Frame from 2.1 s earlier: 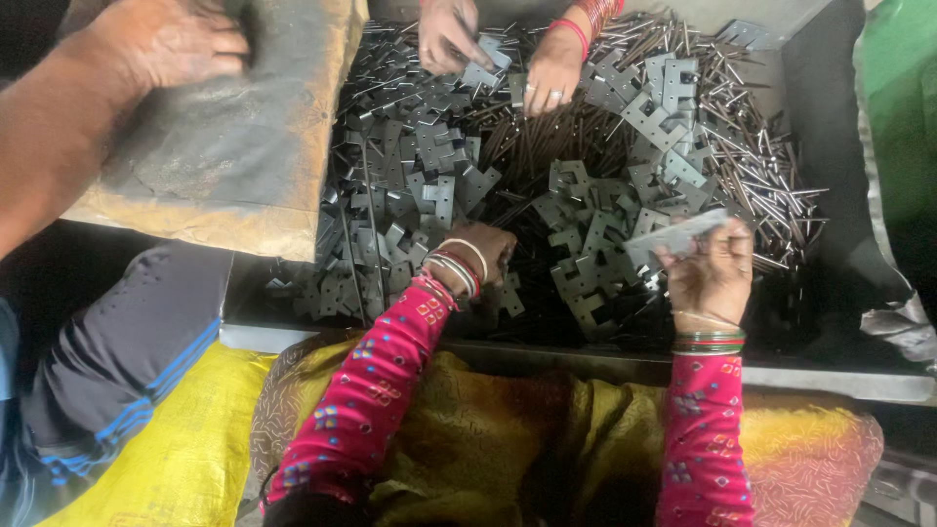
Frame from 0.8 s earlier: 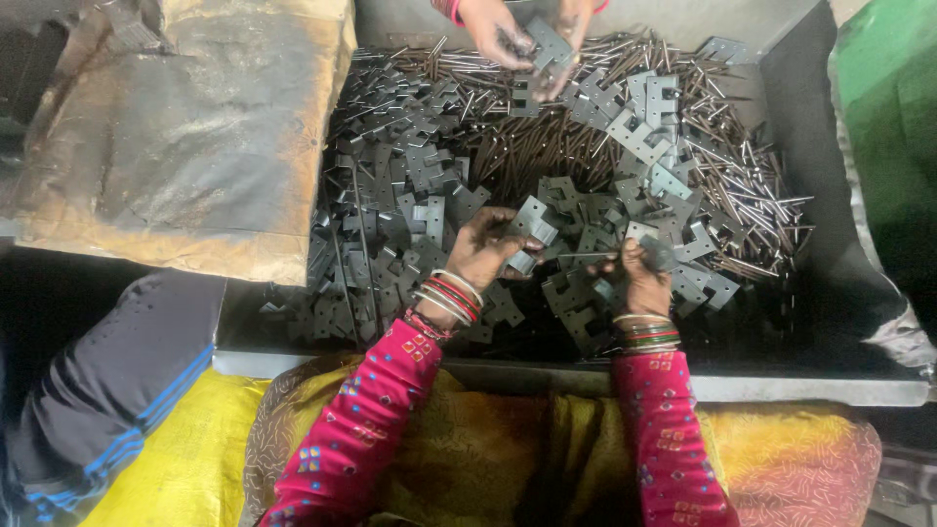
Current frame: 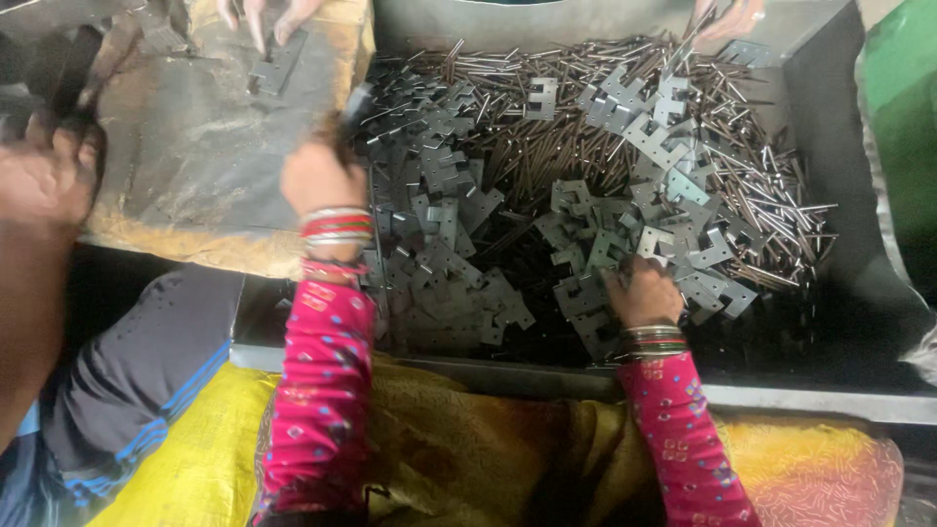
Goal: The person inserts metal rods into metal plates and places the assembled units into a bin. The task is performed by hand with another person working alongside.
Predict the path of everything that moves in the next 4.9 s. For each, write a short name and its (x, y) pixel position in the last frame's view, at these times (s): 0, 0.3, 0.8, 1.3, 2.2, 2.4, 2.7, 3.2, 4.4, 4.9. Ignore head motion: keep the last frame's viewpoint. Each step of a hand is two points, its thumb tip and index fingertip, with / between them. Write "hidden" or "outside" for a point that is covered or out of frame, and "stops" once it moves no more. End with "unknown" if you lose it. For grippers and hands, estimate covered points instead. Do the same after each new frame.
notched metal hinge plate: (348, 114) (314, 130) (244, 161) (244, 161) (244, 161) hidden hidden hidden hidden hidden
notched metal hinge plate: (337, 124) (298, 138) (220, 166) (220, 166) (220, 166) (220, 166) (220, 166) (220, 166) hidden hidden
notched metal hinge plate: hidden hidden (662, 288) (559, 206) (382, 122) (200, 139) (218, 164) stops
notched metal hinge plate: hidden hidden hidden hidden hidden hidden hidden (694, 287) (650, 268) (355, 118)
notched metal hinge plate: hidden hidden hidden hidden hidden hidden hidden hidden (520, 234) (348, 126)
left hand: (342, 154)/(328, 152) (251, 130)/(202, 88) (517, 276)/(519, 277) (539, 212)/(541, 205) (370, 168)/(365, 145) (185, 162)/(174, 131) (298, 105)/(276, 87) (493, 288)/(482, 261) (536, 195)/(527, 200) (354, 163)/(357, 136)
right hand: (602, 273)/(633, 271) (605, 278)/(628, 274) (702, 250)/(684, 260) (508, 316)/(511, 295) (604, 303)/(629, 291) (598, 311)/(617, 288) (611, 280)/(627, 273) (784, 264)/(727, 261) (652, 241)/(634, 236) (578, 284)/(594, 251)

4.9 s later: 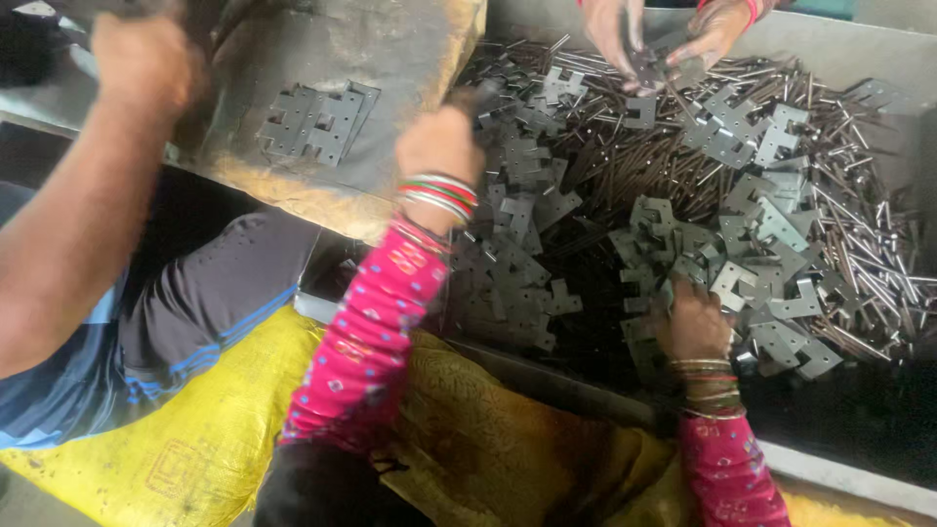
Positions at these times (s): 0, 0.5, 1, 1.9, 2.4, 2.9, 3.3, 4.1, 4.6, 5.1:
notched metal hinge plate: (471, 100) hidden hidden (309, 127) hidden hidden hidden hidden hidden hidden
notched metal hinge plate: (463, 105) hidden hidden (294, 125) hidden hidden hidden hidden hidden hidden
notched metal hinge plate: hidden (690, 289) (817, 326) (764, 282) (619, 234) (470, 179) (346, 133) (346, 133) (346, 133) hidden
notched metal hinge plate: hidden hidden hidden (603, 188) (602, 235) (456, 180) (333, 133) (333, 133) (333, 133) hidden
notched metal hinge plate: hidden hidden hidden hidden hidden (656, 291) (730, 313) (681, 269) (676, 284) (548, 98)
notched metal hinge plate: hidden hidden hidden hidden hidden hidden hidden (609, 165) (666, 286) (536, 105)
left hand: (455, 143)/(464, 117) (394, 90)/(380, 51) (555, 266)/(554, 260) (598, 177)/(602, 173) (584, 247)/(596, 230) (380, 109)/(358, 81) (530, 231)/(527, 233) (590, 157)/(600, 151) (668, 309)/(661, 264) (517, 130)/(528, 86)
right hand: (651, 305)/(674, 274) (687, 306)/(704, 279) (818, 321)/(806, 304) (727, 295)/(718, 283) (637, 286)/(650, 280) (639, 300)/(657, 290) (762, 333)/(771, 305) (647, 267)/(655, 263) (708, 270)/(672, 262) (634, 335)/(644, 318)

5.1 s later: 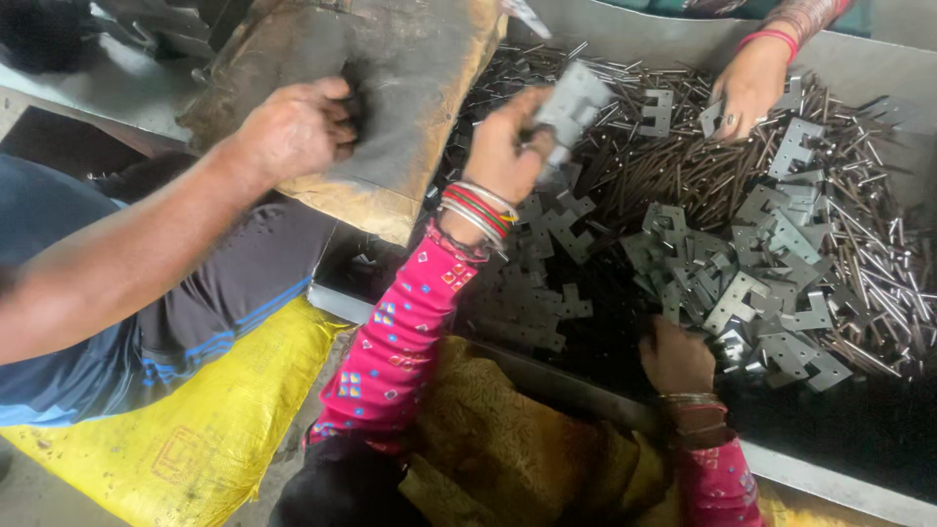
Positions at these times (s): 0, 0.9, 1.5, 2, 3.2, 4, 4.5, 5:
notched metal hinge plate: (574, 105) (371, 130) (371, 130) (371, 130) hidden hidden hidden hidden
notched metal hinge plate: (564, 111) (354, 130) (354, 130) (354, 130) hidden hidden hidden hidden
notched metal hinge plate: hidden (743, 346) (623, 200) (620, 177) hidden (355, 122) stops
notched metal hinge plate: hidden hidden hidden hidden hidden hidden (597, 162) (648, 258)
notched metal hinge plate: hidden hidden hidden hidden hidden hidden (730, 260) (665, 263)
left hand: (540, 136)/(553, 94) (584, 246)/(588, 234) (613, 195)/(610, 186) (611, 165)/(617, 168) (396, 84)/(382, 53) (549, 221)/(550, 220) (597, 147)/(596, 147) (646, 281)/(646, 247)
right hand: (642, 346)/(652, 329) (766, 327)/(736, 309) (585, 287)/(593, 275) (692, 262)/(693, 259) (690, 255)/(694, 252) (597, 279)/(618, 265) (708, 260)/(702, 259) (681, 273)/(652, 269)

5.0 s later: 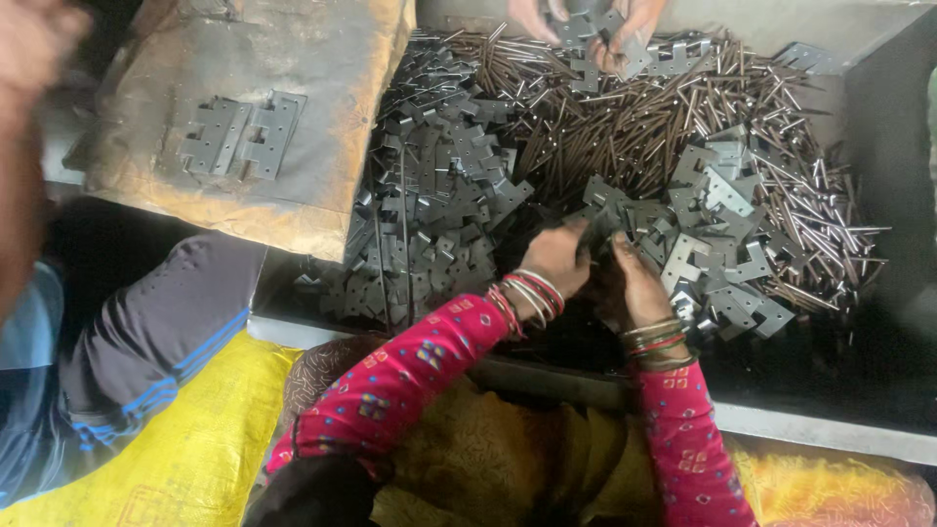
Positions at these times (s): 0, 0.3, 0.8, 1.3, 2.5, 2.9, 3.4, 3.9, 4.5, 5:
notched metal hinge plate: (591, 231) (563, 192) (273, 105) (281, 137) hidden hidden hidden hidden hidden hidden
notched metal hinge plate: hidden hidden (634, 259) (723, 280) (646, 290) (584, 205) (323, 85) (280, 146) hidden hidden
notched metal hinge plate: hidden hidden hidden hidden (580, 223) (575, 207) (317, 90) (265, 150) hidden hidden
notched metal hinge plate: hidden hidden hidden hidden hidden hidden (654, 244) (677, 211) (524, 229) (530, 178)
left hand: (593, 254)/(588, 221) (537, 207)/(542, 177) (278, 123)/(260, 99) (534, 290)/(533, 281) (605, 244)/(585, 227) (555, 226)/(564, 190) (308, 109)/(314, 114) (518, 252)/(516, 236) (528, 217)/(520, 209) (532, 157)/(533, 156)
right hand: (623, 241)/(598, 242) (608, 258)/(630, 244) (671, 230)/(669, 228) (782, 247)/(747, 243) (665, 258)/(635, 248) (581, 235)/(604, 226) (674, 241)/(672, 243) (687, 262)/(691, 230) (547, 298)/(551, 278) (686, 246)/(674, 244)

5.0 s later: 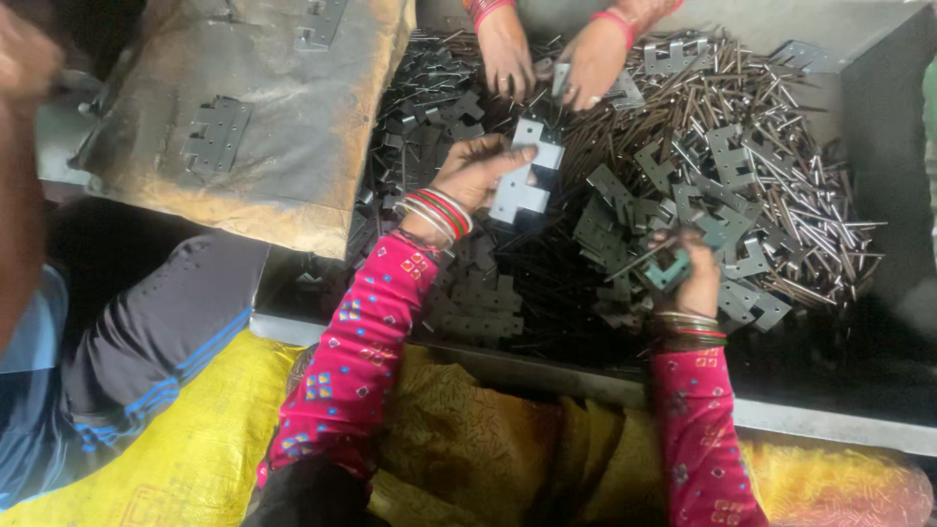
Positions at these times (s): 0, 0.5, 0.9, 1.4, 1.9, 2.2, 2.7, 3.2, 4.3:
notched metal hinge plate: (526, 173) (591, 223) (480, 104) (268, 131) (268, 131) hidden hidden hidden hidden
notched metal hinge plate: (682, 255) (607, 231) hidden hidden hidden hidden hidden hidden hidden
notched metal hinge plate: hidden hidden hidden (629, 231) (654, 241) (646, 249) (635, 261) (607, 270) (261, 131)
notched metal hinge plate: hidden hidden hidden hidden hidden hidden hidden (581, 226) (246, 136)
left hand: (528, 151)/(529, 151) (575, 250)/(571, 233) (451, 147)/(456, 122) (394, 114)/(363, 82) (524, 265)/(518, 256) (519, 277)/(515, 261) (570, 252)/(568, 220) (602, 247)/(575, 216) (495, 160)/(496, 135)
right hand: (684, 240)/(672, 238) (610, 242)/(606, 234) (589, 250)/(609, 238) (676, 225)/(677, 225) (641, 228)/(634, 233) (546, 291)/(550, 277) (614, 260)/(617, 253) (628, 242)/(600, 243) (714, 216)/(699, 224)

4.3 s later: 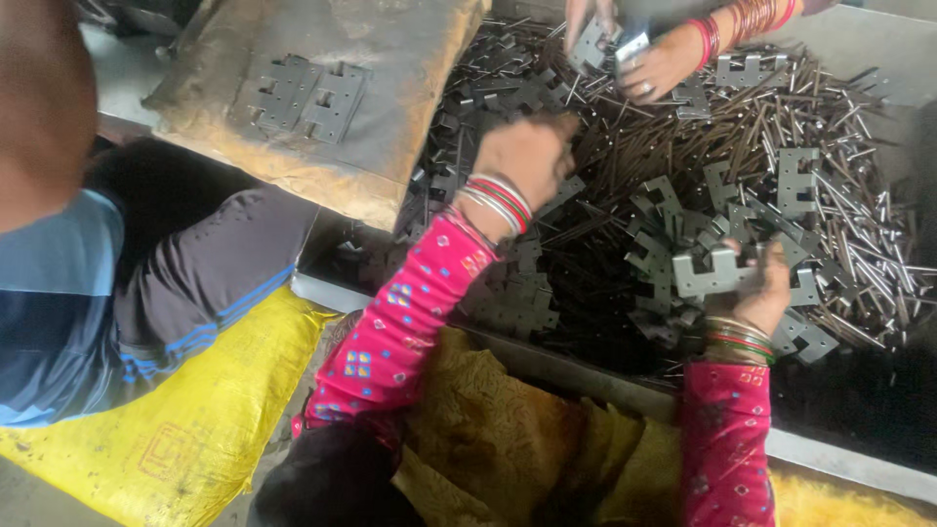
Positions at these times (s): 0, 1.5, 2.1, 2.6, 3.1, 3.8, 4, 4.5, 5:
notched metal hinge plate: (714, 271) (703, 294) (576, 147) (347, 110) (347, 110) hidden hidden hidden hidden
notched metal hinge plate: hidden (627, 194) (567, 147) (335, 111) (335, 111) hidden hidden hidden hidden
notched metal hinge plate: hidden hidden hidden hidden (741, 303) (662, 261) (709, 265) (699, 295) (672, 256)
notched metal hinge plate: hidden hidden hidden hidden hidden (571, 196) (566, 202) (606, 226) (655, 255)
left hand: (559, 162)/(564, 136) (635, 189)/(633, 185) (546, 181)/(552, 149) (430, 85)/(417, 53) (562, 268)/(562, 258) (580, 221)/(583, 214) (580, 238)/(589, 229) (590, 228)/(590, 221) (667, 284)/(653, 243)
right hand: (778, 249)/(759, 254) (719, 258)/(700, 248) (639, 275)/(653, 257) (655, 259)/(668, 249) (793, 259)/(765, 269) (630, 264)/(647, 262) (679, 259)/(689, 255) (703, 274)/(690, 262) (705, 243)/(667, 232)

